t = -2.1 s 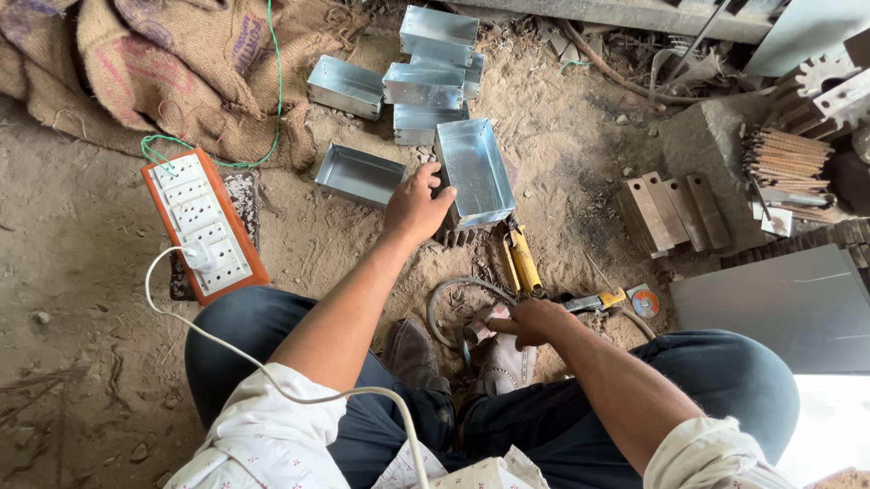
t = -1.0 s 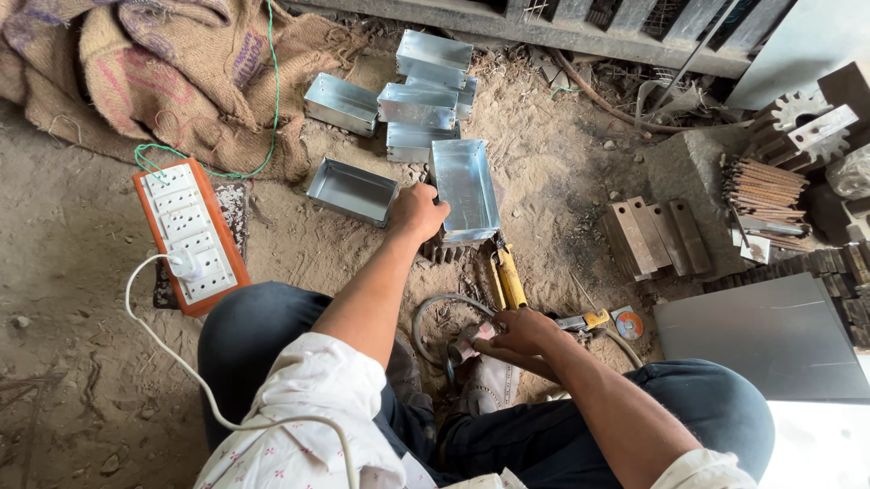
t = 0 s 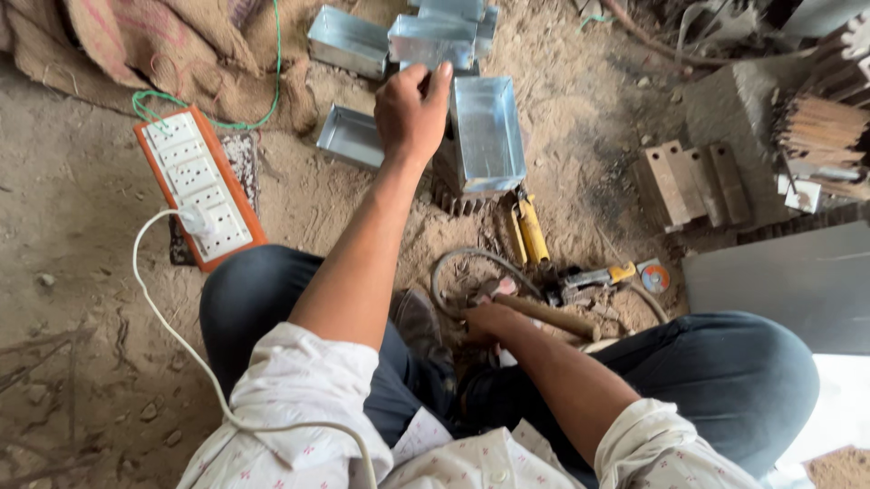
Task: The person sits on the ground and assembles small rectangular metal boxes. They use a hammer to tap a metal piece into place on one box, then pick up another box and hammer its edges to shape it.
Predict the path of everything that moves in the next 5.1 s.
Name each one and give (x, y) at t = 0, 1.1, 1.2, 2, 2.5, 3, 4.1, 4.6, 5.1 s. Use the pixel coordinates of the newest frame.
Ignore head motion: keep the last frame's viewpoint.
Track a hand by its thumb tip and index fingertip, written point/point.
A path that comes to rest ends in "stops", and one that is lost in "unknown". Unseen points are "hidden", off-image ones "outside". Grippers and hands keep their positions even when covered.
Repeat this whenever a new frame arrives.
steel chisel with blue mark: hidden hidden hidden hidden (528, 186) (547, 195) (549, 203) stops
left hand: (444, 64)/(432, 99) (472, 129)/(465, 118) (469, 149)/(452, 152) (451, 140)/(443, 132) (516, 217)/(520, 191) (537, 213)/(552, 193) (536, 217)/(554, 206) (532, 210)/(549, 179) (530, 211)/(550, 178)
right hand: (467, 341)/(463, 322) (447, 315)/(459, 307) (456, 305)/(458, 304) (442, 312)/(440, 308) (564, 178)/(561, 171) (571, 211)/(575, 199) (569, 226)/(573, 208) (575, 237)/(579, 212) (573, 237)/(578, 212)

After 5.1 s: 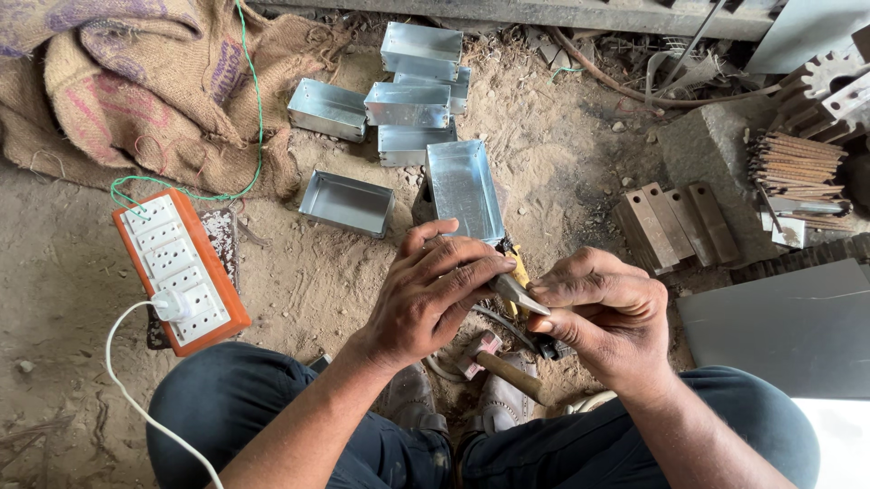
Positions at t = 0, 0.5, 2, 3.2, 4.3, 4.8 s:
steel chisel with blue mark: (510, 288) (509, 288) (512, 289) (496, 279) (521, 296) (532, 255)
left hand: (495, 293)/(511, 262) (495, 291)/(509, 261) (501, 307)/(525, 291) (470, 287)/(486, 276) (502, 298)/(528, 287) (449, 254)/(496, 277)
right hand: (539, 327)/(541, 300) (539, 325)/(540, 297) (535, 315)/(534, 291) (543, 286)/(529, 257) (532, 327)/(533, 287) (556, 282)/(568, 244)

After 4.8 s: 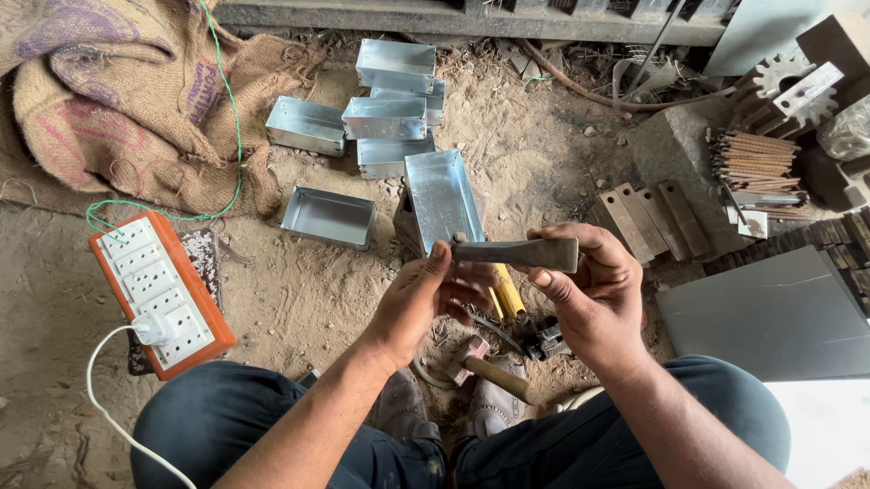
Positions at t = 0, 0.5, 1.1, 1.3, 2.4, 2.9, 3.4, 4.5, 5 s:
steel chisel with blue mark: (514, 253) (459, 248) (406, 253) (392, 260) (403, 242) (377, 244) (375, 243) (405, 337) (414, 336)
left hand: (435, 254)/(480, 275) (413, 246)/(422, 240) (374, 237)/(389, 230) (361, 242)/(377, 234) (361, 228)/(378, 236) (332, 232)/(350, 239) (343, 227)/(358, 233) (488, 378)/(474, 314) (495, 379)/(485, 316)
right hand: (538, 277)/(548, 240) (494, 283)/(499, 252) (579, 256)/(578, 211) (676, 198)/(681, 180) (701, 205)/(697, 192) unknown

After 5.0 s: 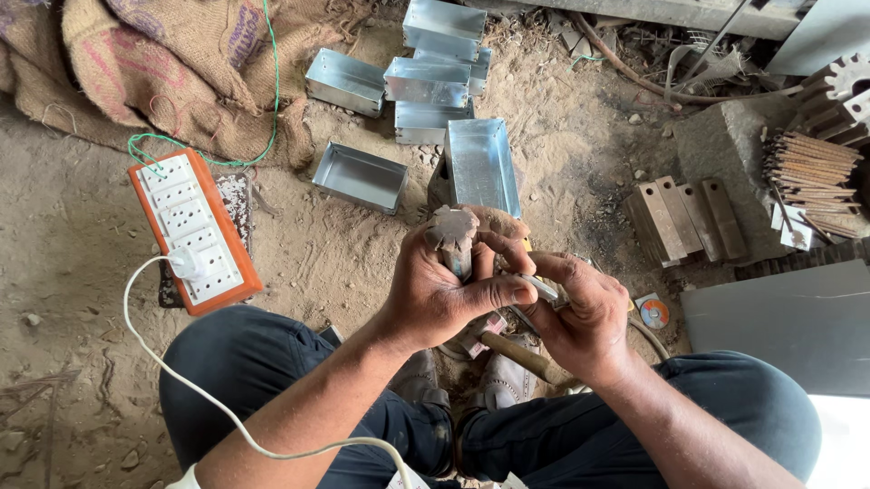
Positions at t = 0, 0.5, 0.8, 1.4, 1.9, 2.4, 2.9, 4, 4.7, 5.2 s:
steel chisel with blue mark: (457, 250) (466, 241) (463, 234) (443, 223) (445, 206) (455, 198) (453, 197) (453, 198) (460, 200) (460, 201)
flat steel chisel: (538, 288) (538, 284) (527, 278) (512, 291) (521, 285) (514, 285) stops
left hand: (528, 290)/(523, 238) (527, 289)/(521, 242) (523, 273)/(510, 239) (421, 185)/(439, 179) (449, 204)/(435, 160) (454, 200)/(438, 150) stops
right hand: (516, 291)/(529, 259) (514, 296)/(522, 265) (509, 309)/(509, 275) (510, 289)/(495, 274) (513, 285)/(502, 272) (508, 287)/(500, 288) stops

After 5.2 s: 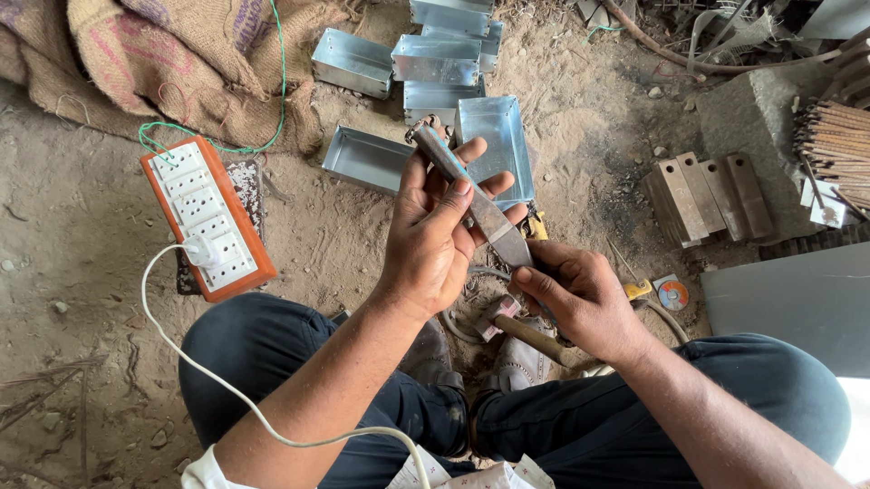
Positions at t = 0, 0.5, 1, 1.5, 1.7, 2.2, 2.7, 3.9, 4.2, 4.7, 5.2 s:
wooden-handled hammer: (519, 331) (519, 331) (519, 331) (519, 331) (521, 333) (503, 324) (509, 318) (671, 226) (686, 223) (699, 218) outside
steel chisel with blue mark: (458, 178) (382, 210) (408, 278) (408, 278) (408, 278) (408, 278) hidden hidden hidden hidden hidden
flat steel chisel: (525, 270) (549, 255) (528, 243) (502, 206) (475, 156) (478, 110) (484, 109) (485, 113) (485, 113) (489, 116) (494, 117)
left hand: (461, 183)/(441, 126) (411, 208)/(391, 210) (485, 246)/(511, 214) (515, 218)/(516, 210) (481, 146)/(478, 143) (489, 119)/(486, 98) (493, 122)/(488, 107) (495, 127)/(487, 113) (495, 128)/(491, 109) (496, 132)/(486, 122) (501, 136)/(488, 121)
right hand: (521, 271)/(509, 267) (555, 219)/(524, 233) (556, 214)/(520, 229) (532, 230)/(516, 239) (496, 312)/(508, 301) (530, 356)/(491, 315) (537, 343)/(524, 324) (627, 268)/(631, 279) (636, 265)/(639, 276) (659, 268)/(648, 277) (838, 334)/(781, 307)

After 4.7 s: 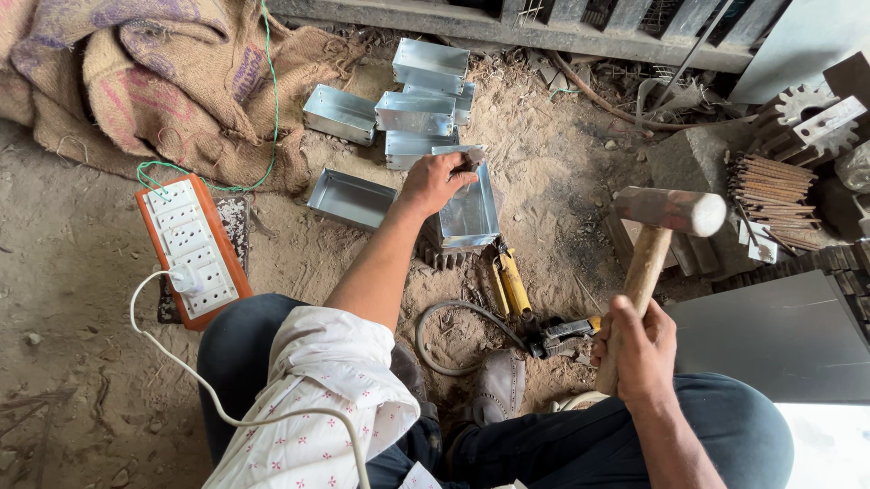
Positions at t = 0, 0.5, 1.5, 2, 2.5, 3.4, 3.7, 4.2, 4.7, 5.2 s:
wooden-handled hammer: (651, 255) (820, 335) (533, 163) (643, 185) (653, 183) (658, 183) (660, 182) (658, 183) (681, 181) hidden
left hand: (476, 178)/(467, 169) (480, 182)/(468, 168) (479, 184)/(468, 174) (469, 160)/(465, 154) (468, 164)/(464, 158) (471, 169)/(466, 164) (471, 169)/(466, 164) (473, 170)/(466, 166) (476, 176)/(465, 163) (474, 180)/(466, 170)
right hand: (622, 302)/(614, 311) (774, 358)/(728, 337) (533, 200)/(533, 219) (611, 228)/(614, 241) (619, 224)/(617, 239) (624, 224)/(622, 240) (625, 223)/(624, 239) (627, 222)/(624, 239) (663, 221)/(642, 242) (665, 159)/(656, 176)

